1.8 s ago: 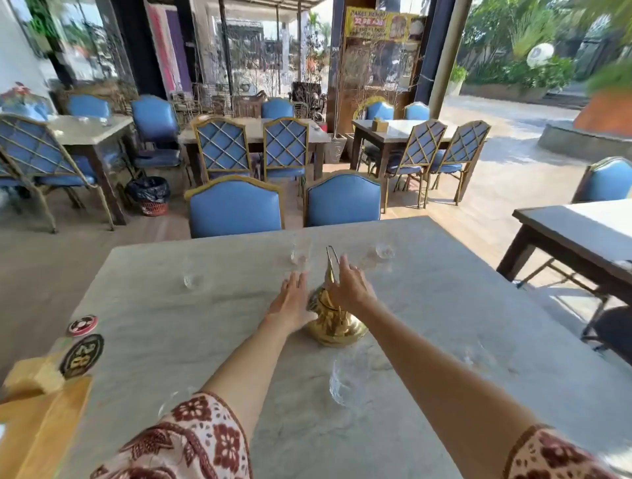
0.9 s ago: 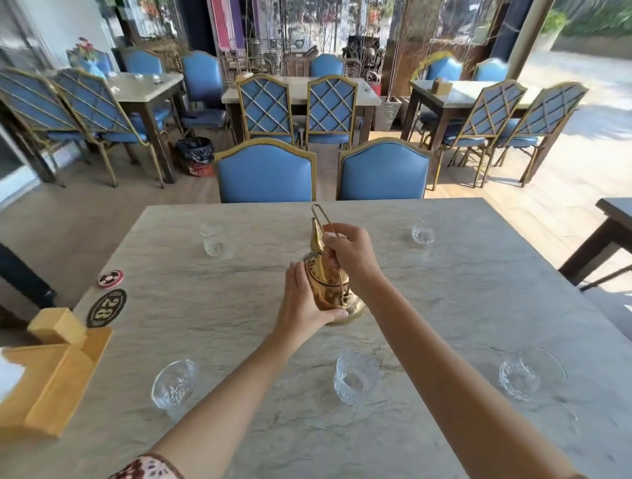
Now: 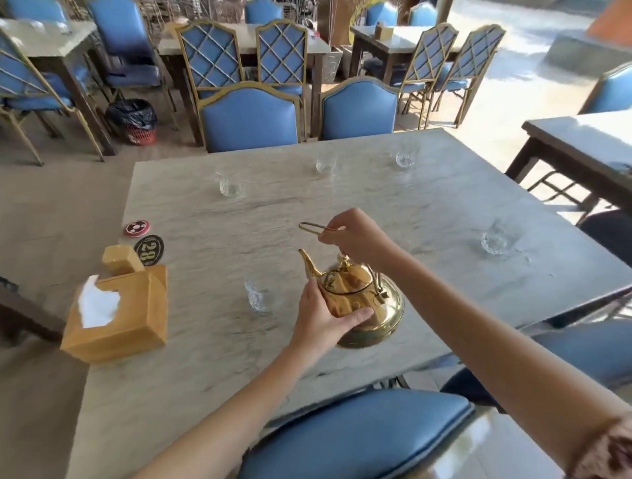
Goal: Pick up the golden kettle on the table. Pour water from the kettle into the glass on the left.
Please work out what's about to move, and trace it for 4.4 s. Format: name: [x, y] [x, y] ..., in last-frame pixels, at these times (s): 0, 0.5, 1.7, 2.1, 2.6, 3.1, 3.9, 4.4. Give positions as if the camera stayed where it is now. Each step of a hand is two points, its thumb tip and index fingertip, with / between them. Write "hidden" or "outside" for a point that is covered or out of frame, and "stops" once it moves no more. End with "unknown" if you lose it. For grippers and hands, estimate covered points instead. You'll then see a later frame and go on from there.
golden kettle: [359, 302] [345, 313] [346, 306] [346, 304] [348, 303] [349, 303] [345, 305] [361, 302]
left hand: [376, 311]/[324, 277] [362, 310]/[318, 304] [360, 292]/[330, 296] [356, 292]/[330, 294] [358, 293]/[334, 294] [362, 289]/[337, 297] [370, 288]/[329, 300] [383, 312]/[319, 277]
right hand: [319, 235]/[327, 242] [284, 248]/[301, 255] [270, 245]/[285, 243] [270, 243]/[289, 244] [271, 241]/[287, 239] [268, 244]/[286, 242] [273, 240]/[289, 244] [325, 223]/[334, 228]

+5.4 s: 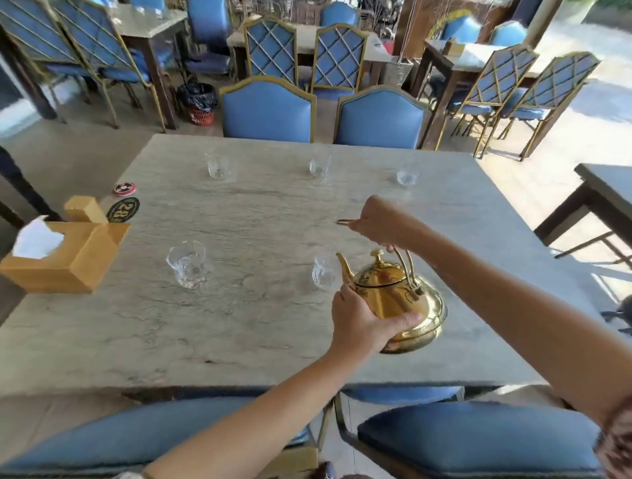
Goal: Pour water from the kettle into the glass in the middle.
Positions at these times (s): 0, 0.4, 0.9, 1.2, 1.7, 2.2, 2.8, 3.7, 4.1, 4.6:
golden kettle: [395, 301] [401, 295] [408, 282] [412, 279] [419, 278] [422, 278] [420, 280] [408, 288] [415, 300] [532, 309]
left hand: [428, 318]/[364, 291] [436, 296]/[369, 296] [432, 285]/[359, 277] [441, 280]/[363, 277] [448, 279]/[371, 279] [449, 280]/[375, 279] [448, 281]/[375, 280] [430, 292]/[368, 281] [440, 314]/[370, 274] [574, 322]/[486, 276]
right hand: [351, 223]/[367, 232] [348, 223]/[364, 231] [342, 224]/[361, 229] [346, 224]/[361, 228] [351, 221]/[364, 224] [353, 220]/[369, 226] [352, 220]/[368, 226] [348, 222]/[363, 230] [387, 219]/[399, 229] [511, 216]/[526, 230]

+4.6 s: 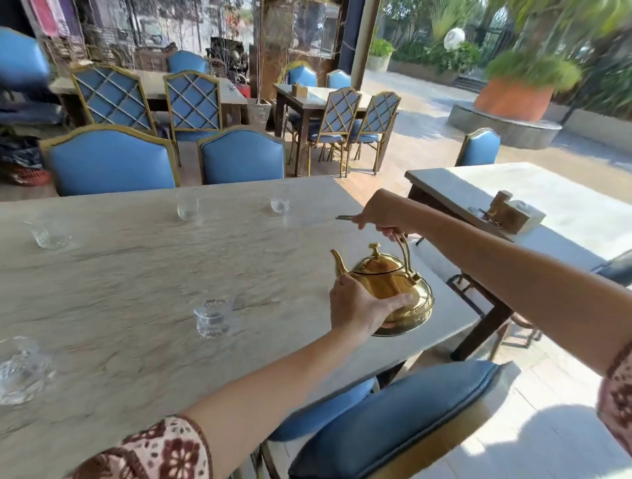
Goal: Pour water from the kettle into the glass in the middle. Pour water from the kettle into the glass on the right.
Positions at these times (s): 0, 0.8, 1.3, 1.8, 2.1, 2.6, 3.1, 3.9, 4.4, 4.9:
golden kettle: [388, 292] [433, 280] [440, 273] [439, 272] [443, 271] [448, 268] [446, 270] [445, 273] [462, 289] [572, 288]
left hand: [413, 294]/[353, 276] [464, 264]/[404, 285] [459, 265]/[402, 272] [456, 261]/[400, 270] [460, 261]/[402, 267] [467, 256]/[408, 266] [464, 258]/[406, 269] [462, 265]/[404, 270] [481, 307]/[420, 269] [573, 314]/[526, 264]
right hand: [353, 222]/[367, 230] [372, 240]/[380, 245] [376, 231]/[385, 237] [373, 233]/[385, 237] [378, 231]/[388, 236] [379, 232]/[391, 236] [376, 233]/[388, 238] [378, 233]/[390, 237] [452, 237]/[449, 241] [580, 256]/[584, 251]

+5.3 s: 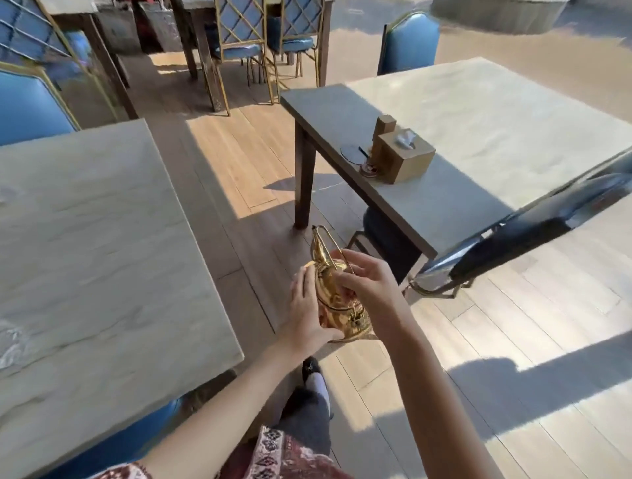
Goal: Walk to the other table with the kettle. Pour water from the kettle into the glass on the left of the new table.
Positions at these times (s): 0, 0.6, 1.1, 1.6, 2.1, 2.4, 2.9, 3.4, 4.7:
golden kettle: [339, 300] [274, 176] [198, 98] [93, 66] [25, 56] [8, 54] outside outside outside
left hand: [348, 331]/[309, 260] [284, 201]/[247, 163] [216, 121]/[163, 99] [119, 81]/[58, 76] [53, 76]/outside [33, 71]/outside outside outside outside
right hand: [334, 274]/[326, 255] [265, 148]/[257, 138] [182, 72]/[166, 66] [65, 38]/[58, 45] outside outside outside outside outside

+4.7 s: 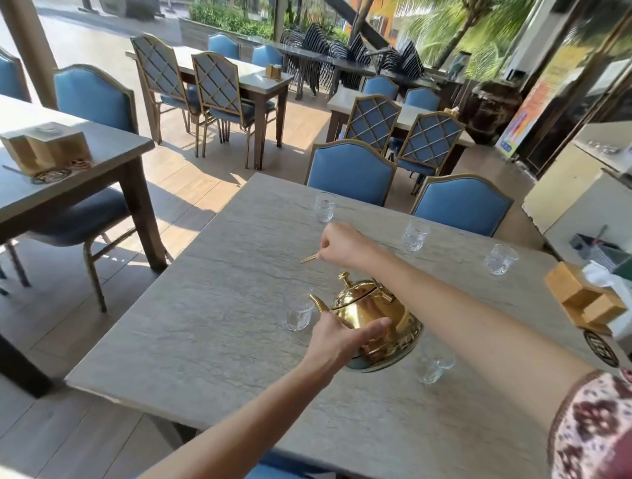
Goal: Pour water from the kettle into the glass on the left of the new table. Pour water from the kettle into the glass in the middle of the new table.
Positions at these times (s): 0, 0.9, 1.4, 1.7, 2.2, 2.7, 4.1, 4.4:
golden kettle: [374, 322] [383, 309] [391, 305] [393, 303] [389, 307] [384, 310] [549, 429] [561, 429]
left hand: [390, 322]/[344, 333] [405, 293]/[360, 321] [415, 286]/[370, 311] [415, 286]/[361, 309] [411, 290]/[360, 311] [406, 292]/[363, 315] [587, 454]/[487, 388] [609, 455]/[500, 393]
right hand: [323, 253]/[326, 256] [315, 252]/[323, 253] [320, 250]/[327, 250] [320, 247]/[325, 247] [318, 253]/[323, 253] [316, 256]/[321, 255] [511, 323]/[514, 324] [508, 332]/[509, 333]

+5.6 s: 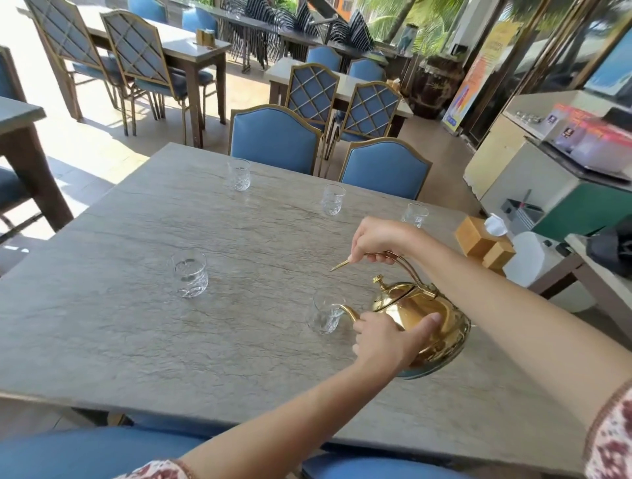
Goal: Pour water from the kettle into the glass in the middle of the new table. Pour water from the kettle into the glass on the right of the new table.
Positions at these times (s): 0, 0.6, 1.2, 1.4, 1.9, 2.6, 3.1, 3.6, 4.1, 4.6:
golden kettle: [420, 325] [423, 320] [425, 316] [425, 315] [420, 306] [414, 333] [487, 350] [581, 374] [577, 352] [578, 338]
left hand: [443, 314]/[383, 324] [446, 305]/[390, 320] [446, 301]/[392, 314] [448, 300]/[390, 313] [442, 289]/[386, 307] [440, 329]/[376, 327] [524, 374]/[442, 305] [610, 368]/[544, 361] [586, 333]/[549, 353] [611, 318]/[538, 337]
right hand: [352, 261]/[359, 259] [351, 257]/[357, 254] [349, 259]/[356, 255] [349, 259]/[356, 256] [341, 254]/[349, 251] [354, 265]/[360, 265] [471, 257]/[474, 260] [523, 285]/[535, 291] [515, 282]/[528, 283] [505, 279]/[519, 279]

